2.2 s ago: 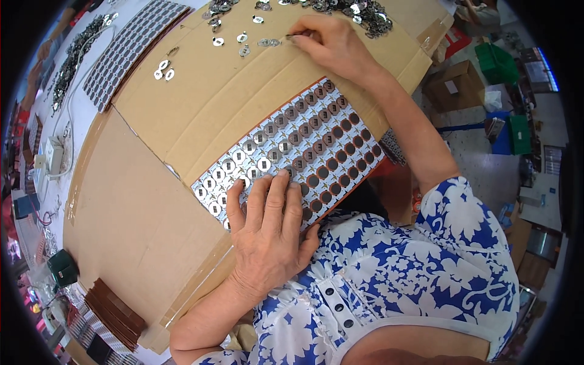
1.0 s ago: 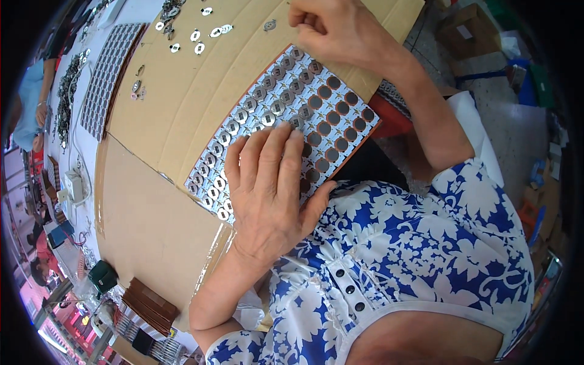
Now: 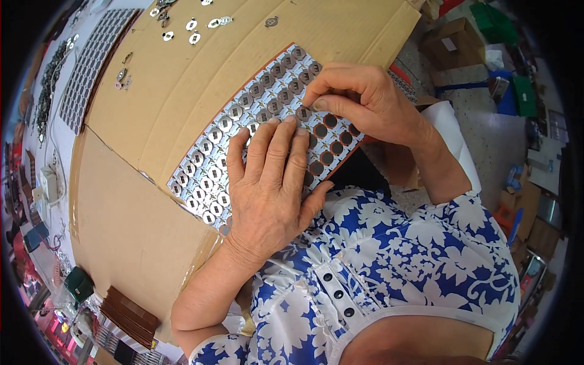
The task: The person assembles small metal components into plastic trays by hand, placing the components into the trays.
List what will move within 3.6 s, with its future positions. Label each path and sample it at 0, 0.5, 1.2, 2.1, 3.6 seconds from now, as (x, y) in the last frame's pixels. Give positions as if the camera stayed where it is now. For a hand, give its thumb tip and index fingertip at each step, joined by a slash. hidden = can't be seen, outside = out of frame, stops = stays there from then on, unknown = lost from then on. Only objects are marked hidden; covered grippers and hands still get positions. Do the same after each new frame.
small metal disc component: (271, 22) (271, 22) (266, 22) (305, 84) (312, 94)
left hand: (322, 185)/(304, 132) (323, 183)/(304, 127) (316, 173)/(292, 117) (315, 172)/(289, 116) (317, 189)/(298, 133)
right hand: (318, 104)/(313, 100) (316, 108)/(316, 99) (275, 22)/(272, 13) (309, 73)/(307, 69) (313, 4)/outside

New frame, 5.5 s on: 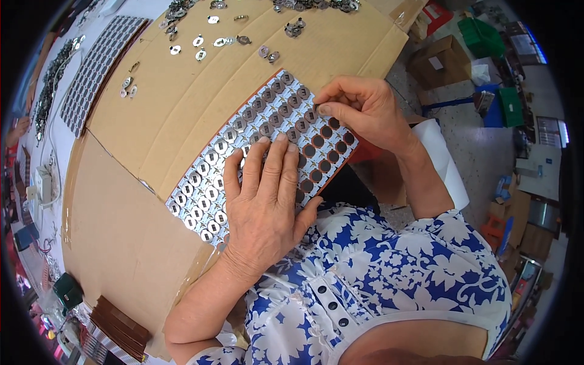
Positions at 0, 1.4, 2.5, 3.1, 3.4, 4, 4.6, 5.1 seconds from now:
small metal disc component: hidden (274, 60) hidden (255, 196) (260, 203) (251, 208) stops
small metal disc component: hidden hidden hidden hidden hidden hidden (220, 183) (237, 198)
left hand: (310, 202)/(290, 149) (309, 197)/(293, 146) (222, 74)/(218, 68) (208, 216)/(212, 203) (224, 195)/(224, 180) (218, 195)/(221, 177) (214, 190)/(218, 177) (225, 199)/(234, 182)
right hand: (322, 109)/(319, 104) (277, 53)/(286, 52) (305, 176)/(303, 176) (264, 201)/(253, 193) (267, 202)/(259, 196) (261, 207)/(256, 206) (262, 197)/(252, 187) (254, 200)/(236, 183)

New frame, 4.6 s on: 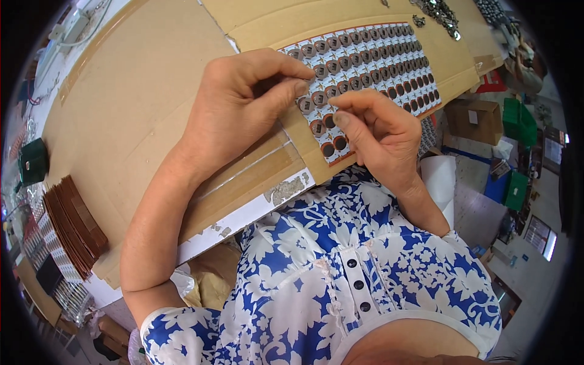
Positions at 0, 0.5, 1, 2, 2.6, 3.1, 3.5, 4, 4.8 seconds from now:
small metal disc component: (308, 85) (336, 102) (373, 91) (335, 121) (340, 130) (342, 131) (332, 125) (332, 118) (338, 121)
left hand: (298, 88)/(308, 79) (324, 96)/(335, 88) (310, 94)/(313, 83) (298, 118)/(317, 74) (302, 118)/(316, 74) unknown
right hand: (337, 123)/(334, 108) (342, 117)/(346, 88) (364, 101)/(362, 93) (339, 128)/(340, 119) (344, 134)/(351, 129) (352, 136)/(346, 124) (340, 129)/(338, 117) (335, 129)/(341, 119) outside

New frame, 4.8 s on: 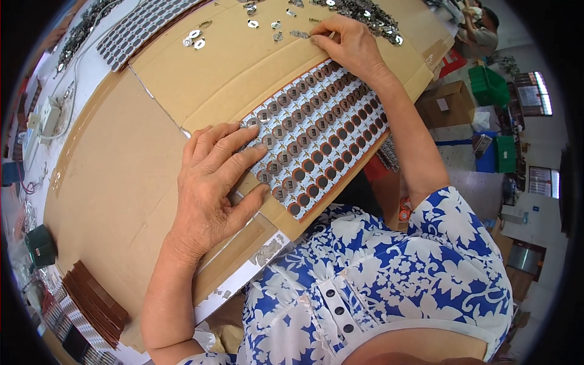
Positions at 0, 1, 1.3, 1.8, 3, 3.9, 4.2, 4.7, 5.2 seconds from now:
empty tray sheet with dark circles: (141, 26) (141, 26) (141, 26) (141, 26) (141, 26) (141, 26) (141, 26) (162, 19) (144, 30)
small metal disc component: (306, 36) (311, 168) (310, 175) hidden (300, 196) stops
left hand: (255, 191)/(258, 150) (258, 190)/(261, 153) (260, 189)/(263, 150) (261, 188)/(266, 150) (253, 186)/(272, 157) (251, 185)/(265, 147) (228, 162)/(215, 122) (119, 55)/(112, 70) (95, 75)/(96, 84)
right hand: (315, 38)/(317, 33) (317, 162)/(303, 150) (322, 168)/(311, 164) (305, 172)/(280, 155) (370, 44)/(375, 39) (277, 61)/(279, 45) (317, 53)/(315, 40) (370, 74)/(366, 70) (367, 81)/(364, 78)

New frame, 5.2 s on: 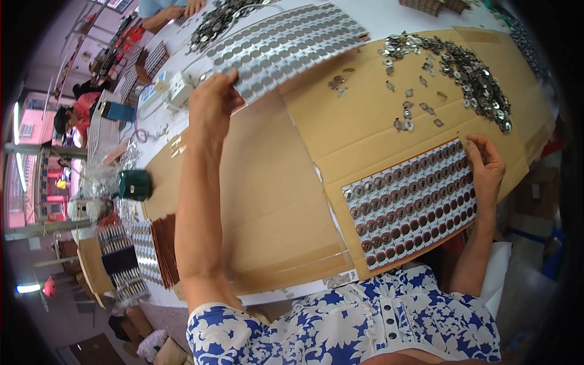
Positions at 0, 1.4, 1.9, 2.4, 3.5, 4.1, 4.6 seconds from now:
empty tray sheet with dark circles: (285, 47) (274, 180) stops
left hand: (233, 72)/(233, 79) (122, 235)/(125, 226) (391, 360)/(399, 336) (344, 246)/(348, 237) (378, 258)/(381, 226) (374, 259)/(364, 223) (314, 237)/(284, 210)
right hand: (470, 143)/(469, 139) (463, 120)/(462, 115) (456, 120)/(454, 115) (456, 124)/(454, 116) (457, 124)/(455, 118) (455, 125)/(455, 120) (481, 167)/(480, 161)

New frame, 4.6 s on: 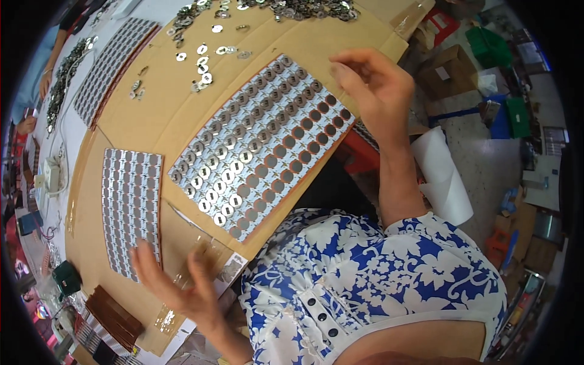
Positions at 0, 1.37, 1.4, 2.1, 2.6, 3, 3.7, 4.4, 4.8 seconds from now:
partly filled tray sheet with metal discs: (262, 148) (262, 148) (262, 148) (271, 163) (167, 276) (165, 299) (160, 243) (148, 247) (148, 247)
empty tray sheet with dark circles: (133, 210) (133, 210) (133, 210) (133, 210) (123, 216) (134, 219) (265, 136) (259, 146) (259, 146)
left hand: (194, 251)/(146, 240) (228, 248)/(174, 232) (232, 245)/(176, 227) (215, 235)/(215, 218) (172, 333)/(160, 323) (179, 350)/(167, 342) (157, 305)/(153, 299) (205, 264)/(175, 256) (287, 224)/(270, 192)
right hand: (340, 73)/(338, 67) (350, 90)/(352, 74) (351, 90)/(353, 74) (351, 98)/(348, 81) (146, 168)/(115, 151) (144, 166)/(119, 150) (279, 67)/(272, 63) (239, 58)/(235, 50) (247, 63)/(241, 59)

